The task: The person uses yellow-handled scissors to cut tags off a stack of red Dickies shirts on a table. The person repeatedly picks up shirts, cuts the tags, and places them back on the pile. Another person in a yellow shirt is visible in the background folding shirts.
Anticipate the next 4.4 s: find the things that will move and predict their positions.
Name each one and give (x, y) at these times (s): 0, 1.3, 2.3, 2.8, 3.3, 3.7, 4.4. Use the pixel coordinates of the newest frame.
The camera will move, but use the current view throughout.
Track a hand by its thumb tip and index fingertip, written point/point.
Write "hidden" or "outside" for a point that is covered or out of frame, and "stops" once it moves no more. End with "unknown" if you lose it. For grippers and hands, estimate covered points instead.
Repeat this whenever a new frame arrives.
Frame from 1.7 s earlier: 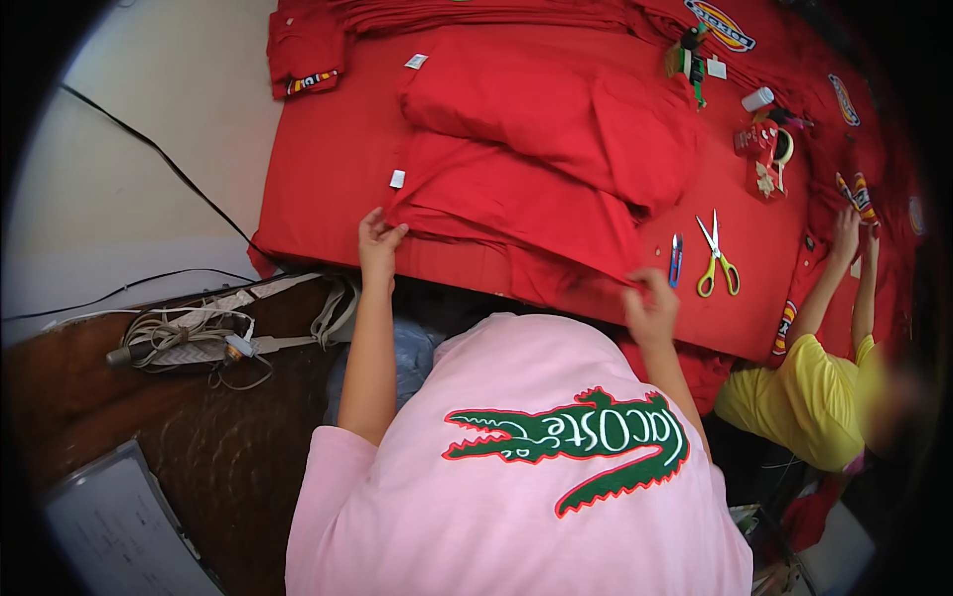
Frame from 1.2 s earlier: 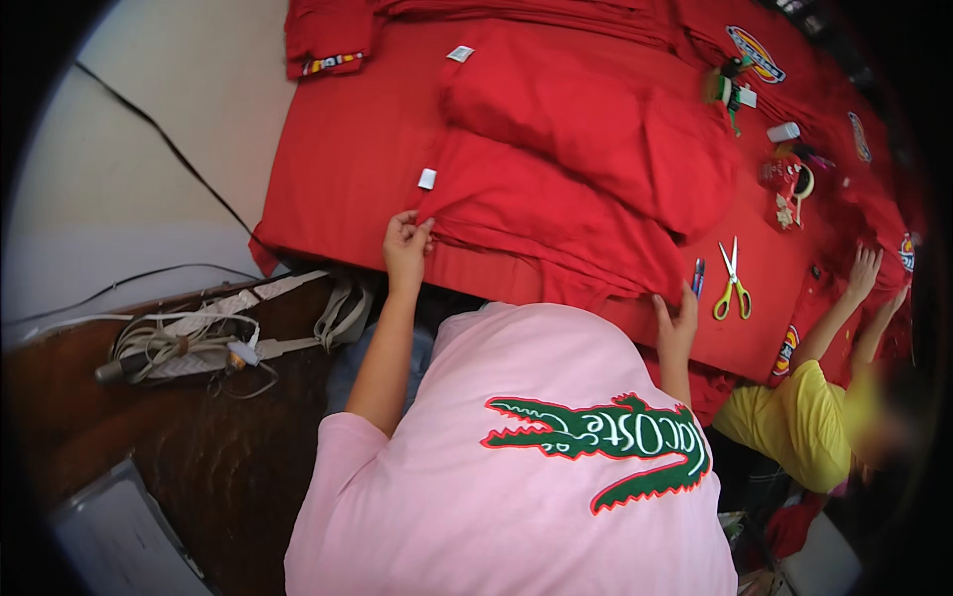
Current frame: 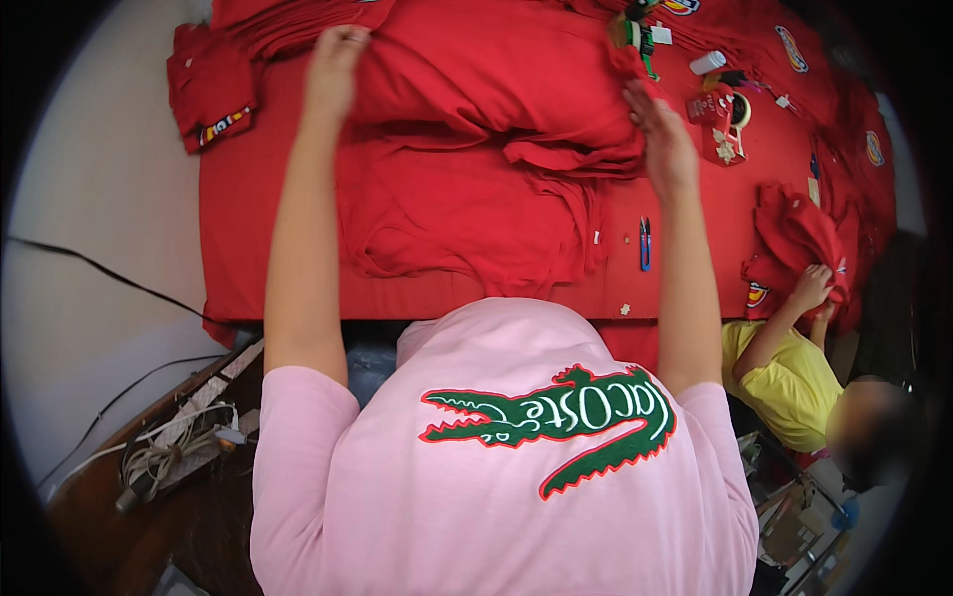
stack of red shirts: (476, 186) (491, 164) (156, 414) (345, 305) (499, 185) (499, 185) (491, 202)
left hand: (360, 33)/(363, 28) (360, 156)/(386, 138) unknown
right hand: (657, 102)/(637, 83) (604, 202)/(582, 178) unknown

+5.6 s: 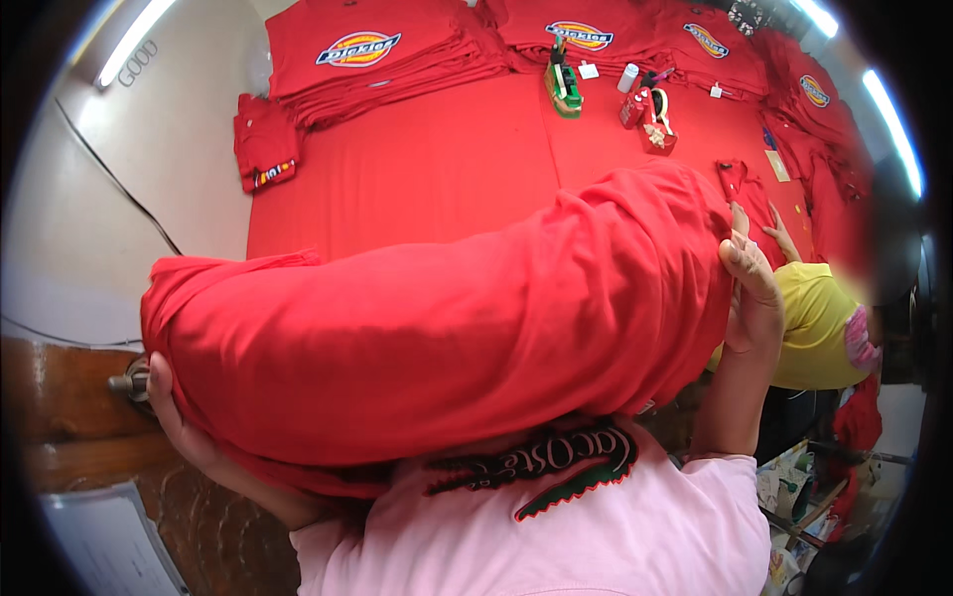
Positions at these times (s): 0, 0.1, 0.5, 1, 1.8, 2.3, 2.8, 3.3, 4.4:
yellow-handled scissors: (633, 205) (633, 205) (633, 205) (633, 205) (633, 205) (633, 205) (633, 205) (639, 225) (519, 214)
stack of red shirts: (439, 335) (421, 285) (456, 206) (456, 206) (463, 211) (439, 211) stops
left hand: (150, 354)/(173, 310) (143, 285)/(176, 245) (312, 173)/(311, 166) (374, 200)/(359, 189) (365, 260)/(371, 266) (426, 238)/(427, 236) (464, 256)/(472, 256) (507, 258)/(516, 260) (468, 201)/(461, 176)
right hand: (727, 245)/(699, 217) (693, 190)/(668, 172) (553, 143)/(555, 136) (559, 180)/(557, 163) (572, 286)/(573, 272) (560, 221)/(558, 218) (528, 230)/(533, 231) (646, 258)/(659, 249) (529, 254)/(543, 243)

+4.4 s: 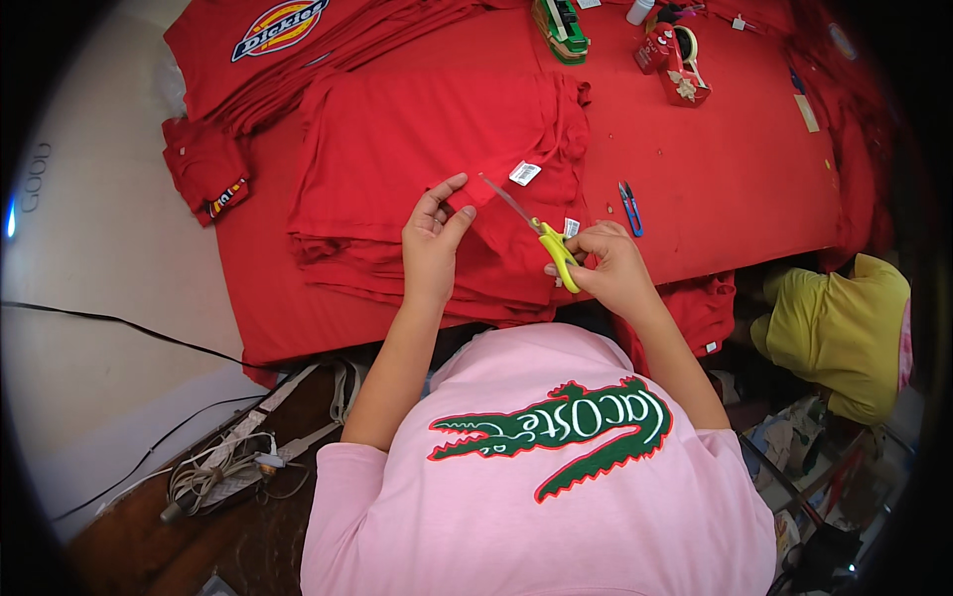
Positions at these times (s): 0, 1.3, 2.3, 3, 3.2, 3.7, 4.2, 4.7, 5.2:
yellow-handled scissors: (542, 232) (533, 232) (539, 239) (531, 234) (527, 237) (514, 229) (518, 236) (514, 236) (501, 231)
left hand: (474, 212)/(462, 178) (496, 223)/(447, 163) (482, 219)/(448, 171) (478, 221)/(426, 169) (466, 216)/(422, 167) (468, 221)/(423, 170) (471, 223)/(424, 173) (461, 224)/(413, 180) (463, 228)/(409, 180)
right hand: (554, 273)/(570, 255) (553, 270)/(571, 245) (562, 273)/(579, 263) (555, 267)/(572, 257) (551, 274)/(568, 257) (534, 269)/(558, 244) (537, 272)/(561, 254) (537, 270)/(558, 260) (526, 262)/(546, 250)

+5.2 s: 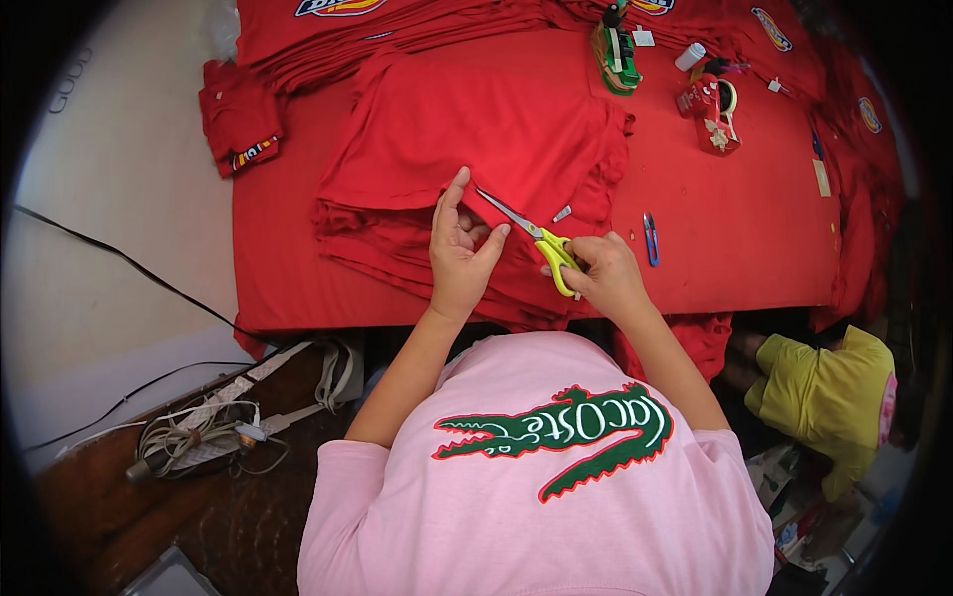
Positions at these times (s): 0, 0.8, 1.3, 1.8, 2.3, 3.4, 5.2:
yellow-handled scissors: (539, 235) (522, 221) (509, 213) (502, 211) (491, 201) (462, 188) (433, 178)
red shirt with white tag: (474, 142) (465, 133) (463, 127) (460, 124) (451, 123) (451, 120) (443, 121)
left hand: (502, 226)/(460, 169) (481, 218)/(438, 164) (463, 204)/(420, 159) (446, 197)/(405, 158) (443, 196)/(404, 157) (428, 191)/(382, 150) (401, 181)/(351, 145)
right hand: (554, 270)/(574, 262) (539, 258)/(557, 238) (525, 248)/(545, 232) (519, 244)/(540, 231) (511, 232)/(532, 224) (483, 216)/(508, 206) (456, 207)/(480, 190)

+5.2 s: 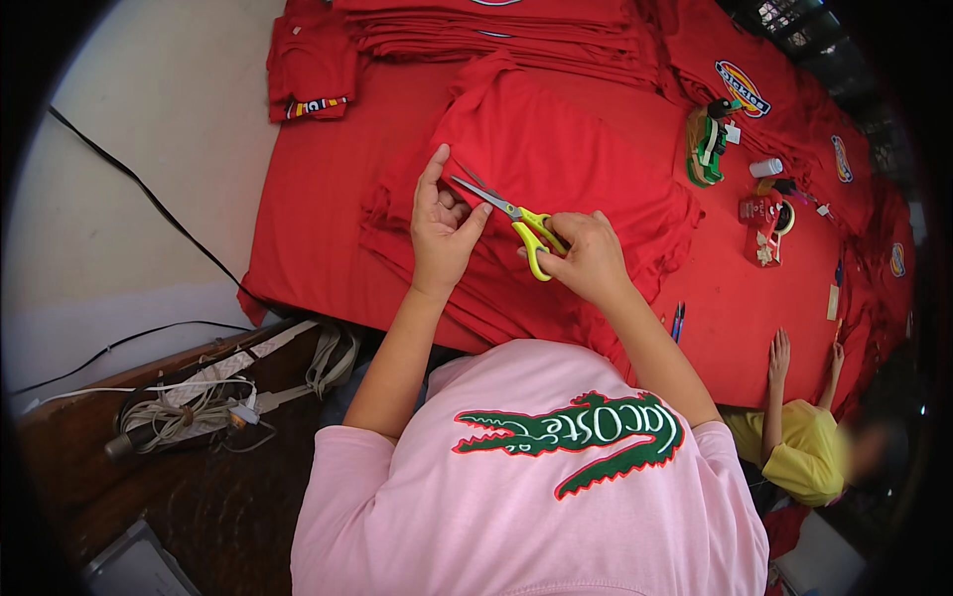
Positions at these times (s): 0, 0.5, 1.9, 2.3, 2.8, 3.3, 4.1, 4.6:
yellow-handled scissors: (517, 215) (508, 209) (502, 200) (518, 194) (563, 278) (652, 304) (640, 320) (629, 315)
red shirt with white tag: (551, 164) (552, 161) (553, 153) (557, 155) (546, 179) (559, 189) (665, 201) (665, 201)
red shirt with white tag: hidden hidden hidden hidden hidden (511, 293) (531, 242) (555, 220)
left hand: (486, 208)/(445, 149) (470, 197)/(433, 145) (437, 171)/(427, 157) (422, 167)/(412, 154) (396, 165)/(384, 150) (375, 154)/(370, 142) (555, 348)/(560, 337) (555, 301)/(563, 291)
right hand: (530, 252)/(558, 244) (519, 247)/(553, 240) (520, 230)/(539, 213) (530, 230)/(554, 226) (573, 297)/(591, 280) (636, 327)/(649, 312) (626, 351)/(627, 341) (624, 351)/(627, 339)

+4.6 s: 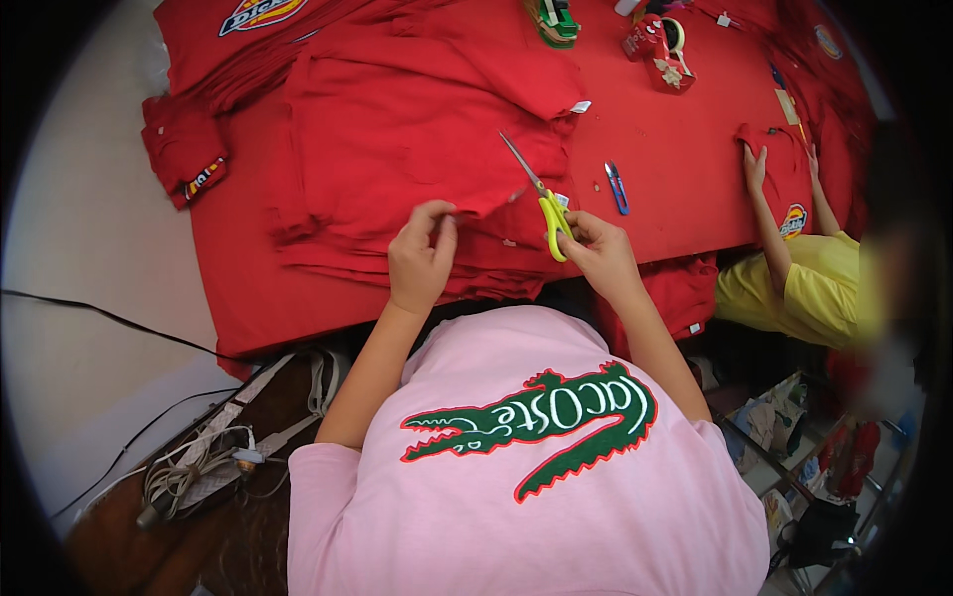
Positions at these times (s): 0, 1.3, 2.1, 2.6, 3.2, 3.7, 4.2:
yellow-handled scissors: (543, 197) (526, 231) (502, 223) (502, 225) (503, 229) (501, 230) (532, 199)
red shirt with white tag: (424, 152) (414, 152) (406, 145) (407, 145) (406, 145) (407, 146) (403, 175)
left hand: (451, 220)/(454, 207) (454, 209)/(437, 169) (467, 216)/(420, 155) (463, 220)/(418, 157) (462, 222)/(415, 160) (453, 217)/(416, 164) (471, 241)/(454, 201)
right hand: (557, 234)/(558, 222) (543, 271)/(558, 254) (520, 268)/(536, 234) (518, 269)/(537, 241) (525, 269)/(540, 252) (520, 268)/(539, 253) (513, 252)/(519, 233)

